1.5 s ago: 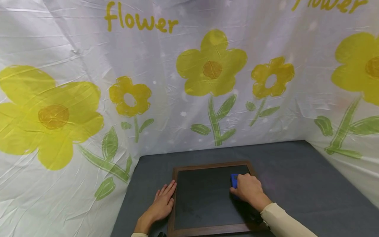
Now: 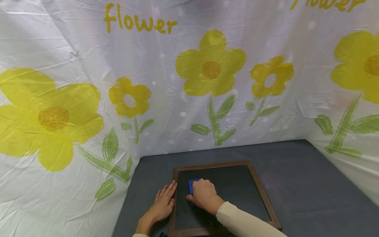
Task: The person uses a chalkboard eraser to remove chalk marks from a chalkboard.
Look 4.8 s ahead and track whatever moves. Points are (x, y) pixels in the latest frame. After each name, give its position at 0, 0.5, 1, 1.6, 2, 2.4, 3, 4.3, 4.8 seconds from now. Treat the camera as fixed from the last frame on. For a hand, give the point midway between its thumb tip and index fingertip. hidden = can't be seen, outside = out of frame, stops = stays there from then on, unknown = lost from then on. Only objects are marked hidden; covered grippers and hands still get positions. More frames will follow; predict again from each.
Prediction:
blue chalkboard eraser: (194, 186) (192, 187) (197, 186) (216, 183) (229, 182) (239, 182) (248, 182) (233, 182) (212, 184)
right hand: (189, 193) (187, 193) (193, 192) (212, 188) (225, 187) (235, 188) (245, 188) (227, 187) (208, 190)

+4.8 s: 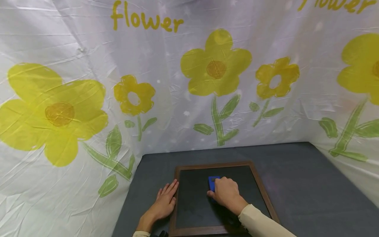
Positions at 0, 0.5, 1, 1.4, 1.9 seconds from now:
blue chalkboard eraser: (214, 184) (199, 185) (189, 189) (192, 201) (215, 187)
right hand: (210, 190) (195, 191) (190, 194) (192, 201) (215, 188)

